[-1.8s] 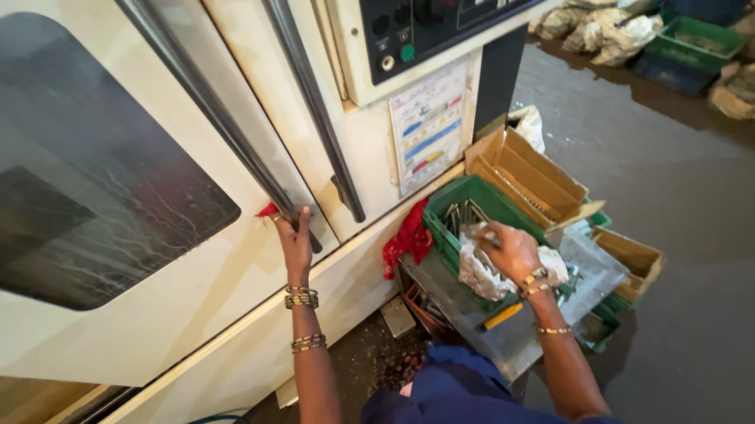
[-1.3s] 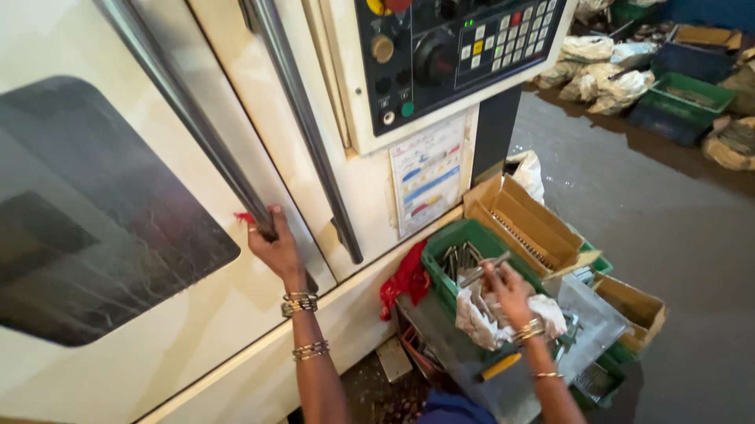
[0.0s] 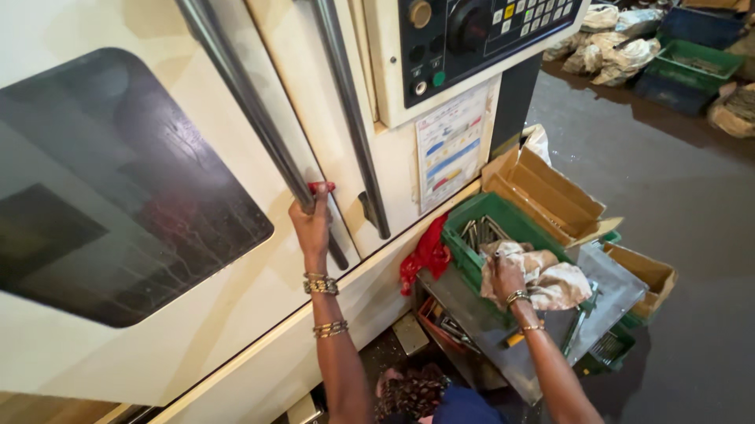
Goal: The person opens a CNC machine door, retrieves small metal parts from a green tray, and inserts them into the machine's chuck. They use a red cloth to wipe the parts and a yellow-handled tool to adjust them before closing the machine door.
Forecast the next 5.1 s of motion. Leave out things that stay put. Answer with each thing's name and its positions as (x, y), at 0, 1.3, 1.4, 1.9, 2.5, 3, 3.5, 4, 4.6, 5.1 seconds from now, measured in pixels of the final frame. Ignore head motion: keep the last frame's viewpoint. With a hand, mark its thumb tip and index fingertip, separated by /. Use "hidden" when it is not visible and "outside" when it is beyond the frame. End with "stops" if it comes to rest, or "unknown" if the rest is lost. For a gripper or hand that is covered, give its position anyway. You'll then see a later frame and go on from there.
sliding machine door with window: (159, 212) outside outside outside outside outside stops
small steel rod: (497, 261) (462, 257) (459, 256) (237, 243) (190, 172) (184, 174) (202, 165) (179, 179) (180, 185) (185, 205)
stained white rag: (533, 278) (533, 256) stops
left hand: (322, 185)/(330, 187) (147, 285)/(159, 284) (125, 301)/(139, 298) (51, 349)/(62, 347) (24, 355)/(42, 361) (13, 362)/(33, 366) (7, 360)/(29, 364) (5, 363)/(23, 368) (4, 371)/(16, 379) (38, 373)/(52, 375)
right hand: (486, 254)/(494, 255) (491, 251)/(486, 252) (468, 255)/(463, 256) (244, 237)/(239, 237) (198, 154)/(193, 160) (186, 155)/(175, 169) (174, 166)/(179, 163) (164, 187)/(162, 174) (172, 201)/(164, 177) (178, 222)/(172, 187)

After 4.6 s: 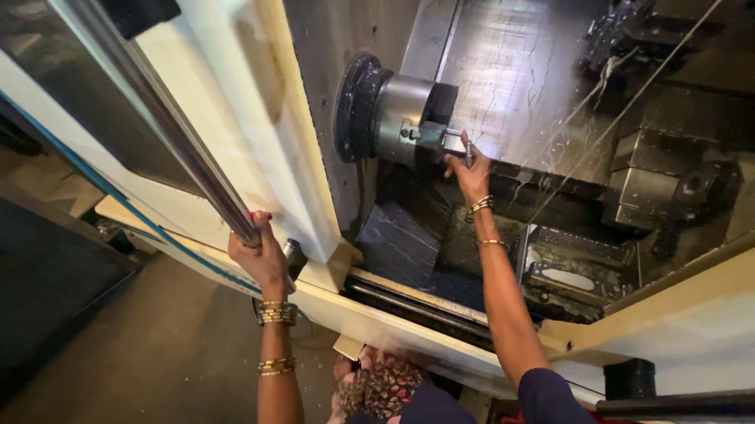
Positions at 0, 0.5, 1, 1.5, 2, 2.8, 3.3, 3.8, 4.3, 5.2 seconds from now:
sliding machine door with window: (147, 141) (147, 141) (257, 208) (335, 223) (412, 244) (510, 250) (519, 251) (370, 359) stops
small steel rod: (468, 153) (454, 176) (595, 423) outside outside hidden hidden outside outside outside
small steel rod: (454, 132) (467, 141) (467, 141) (467, 141) hidden hidden hidden hidden hidden hidden
left hand: (261, 211)/(261, 216) (271, 228)/(275, 233) (312, 237)/(308, 238) (349, 240)/(347, 241) (443, 274)/(440, 279) (599, 332)/(590, 328) (593, 338)/(580, 316) outside outside outside
right hand: (449, 160)/(465, 134) (436, 184)/(462, 152) (579, 398)/(598, 379) outside outside outside outside outside outside outside

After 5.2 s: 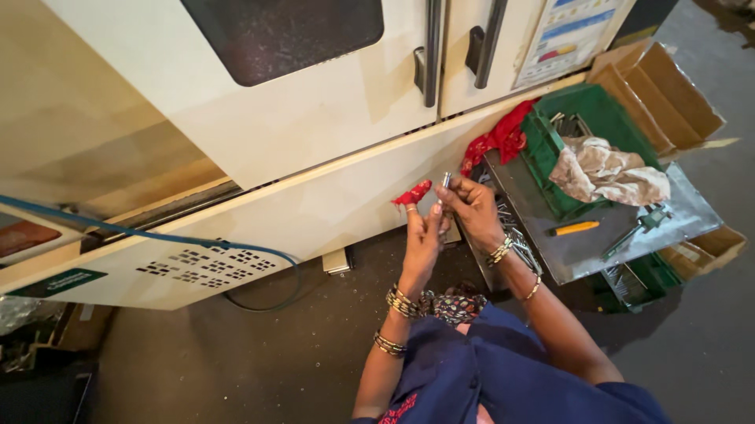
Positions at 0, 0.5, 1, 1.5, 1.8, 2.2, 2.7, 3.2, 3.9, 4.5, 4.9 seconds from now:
small steel rod: (444, 194) (435, 202) (438, 201) (435, 207) (432, 207) (436, 205) (443, 201) (443, 203) (451, 199) (454, 208) (453, 209)
left hand: (437, 207)/(428, 194) (439, 215)/(423, 207) (442, 217)/(431, 208) (429, 220)/(420, 211) (433, 222)/(422, 212) (428, 216)/(413, 199) (440, 221)/(438, 216) (444, 216)/(436, 208) (452, 208)/(437, 191) (451, 215)/(431, 194) (455, 218)/(440, 204)
right hand: (442, 192)/(438, 195) (437, 206)/(431, 210) (446, 188)/(435, 201) (438, 201)/(424, 207) (439, 190)/(426, 205) (432, 204)/(427, 205) (444, 192)/(440, 180) (441, 206)/(435, 201) (457, 194)/(442, 201) (468, 193)/(451, 203) (456, 202)/(449, 193)

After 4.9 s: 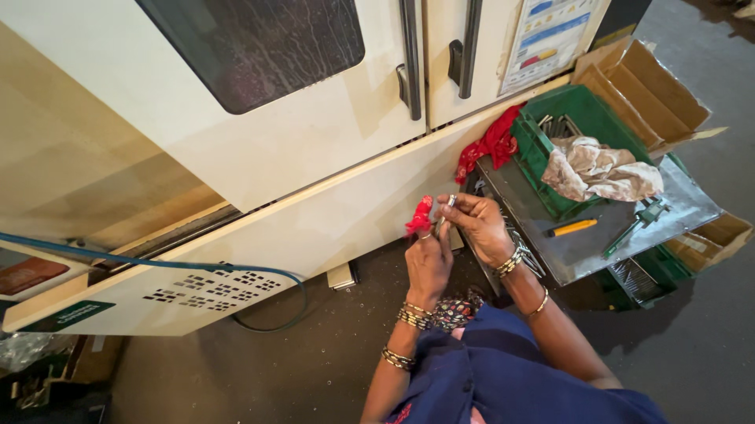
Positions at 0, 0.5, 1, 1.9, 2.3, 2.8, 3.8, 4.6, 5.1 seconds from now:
small steel rod: (445, 217) (444, 214) (451, 214) (454, 213) (454, 220) (475, 215) (493, 181) (482, 181) (471, 184)
yellow-handled tool: (573, 227) (573, 227) (573, 227) (573, 227) (573, 227) (585, 231) (531, 187) (526, 183) (502, 183)
left hand: (447, 226)/(431, 213) (446, 228)/(435, 213) (450, 230)/(442, 207) (454, 225)/(442, 218) (457, 224)/(437, 203) (470, 204)/(471, 208) (505, 183)/(489, 174) (492, 181)/(482, 176) (478, 182)/(449, 165)
right hand: (447, 210)/(440, 202) (444, 218)/(442, 194) (451, 206)/(443, 199) (453, 204)/(455, 181) (449, 216)/(452, 191) (553, 228)/(580, 226) (525, 197)/(522, 172) (515, 194)/(512, 173) (499, 193)/(497, 168)

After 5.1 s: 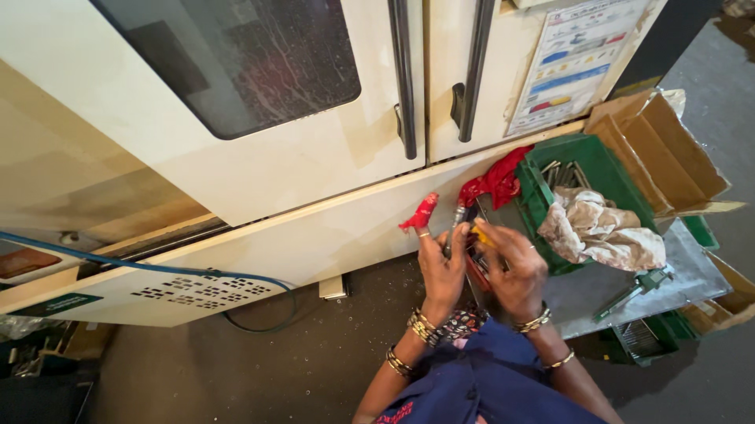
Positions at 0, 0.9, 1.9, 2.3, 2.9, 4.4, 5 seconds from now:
small steel rod: (455, 230) (454, 236) (470, 236) (470, 235) (471, 236) (468, 219) (437, 223)
yellow-handled tool: (484, 237) (485, 242) (497, 251) (497, 249) (528, 229) (506, 245) (494, 246)
left hand: (462, 228)/(435, 206) (423, 229)/(465, 246) (484, 238)/(460, 217) (480, 236)/(464, 224) (452, 230)/(460, 225) (464, 229)/(458, 197) (428, 212)/(422, 190)
right hand: (482, 244)/(481, 219) (480, 244)/(477, 220) (492, 252)/(493, 231) (495, 248)/(495, 227) (510, 228)/(501, 212) (468, 245)/(466, 237) (482, 243)/(482, 227)

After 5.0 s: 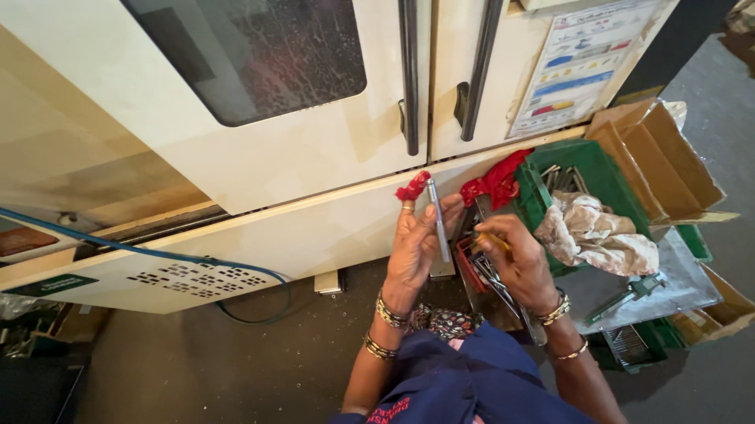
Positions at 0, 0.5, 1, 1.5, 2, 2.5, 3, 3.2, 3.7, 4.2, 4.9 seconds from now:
small steel rod: (439, 220) (443, 228) (441, 228) (428, 216) (439, 213) (442, 219) (456, 216) (467, 217) (467, 222) stops
yellow-handled tool: (495, 243) (480, 236) (486, 242) (492, 248) (479, 240) (479, 254) (494, 252) (513, 255) (511, 262) (507, 259) (506, 266)
left hand: (431, 208)/(425, 187) (437, 215)/(436, 187) (438, 217)/(434, 192) (418, 208)/(418, 177) (439, 217)/(427, 186) (443, 218)/(422, 193) (455, 227)/(437, 200) (463, 230)/(445, 199) (463, 229)/(443, 196) (462, 230)/(443, 196) (460, 225)/(436, 189)
right hand: (483, 241)/(483, 226) (465, 238)/(456, 222) (467, 247)/(456, 229) (467, 248)/(466, 237) (448, 236)/(444, 230) (446, 251)/(458, 227) (460, 244)/(470, 219) (471, 244)/(482, 225) (470, 249)/(486, 231) (469, 249)/(481, 235) (466, 248)/(484, 237)

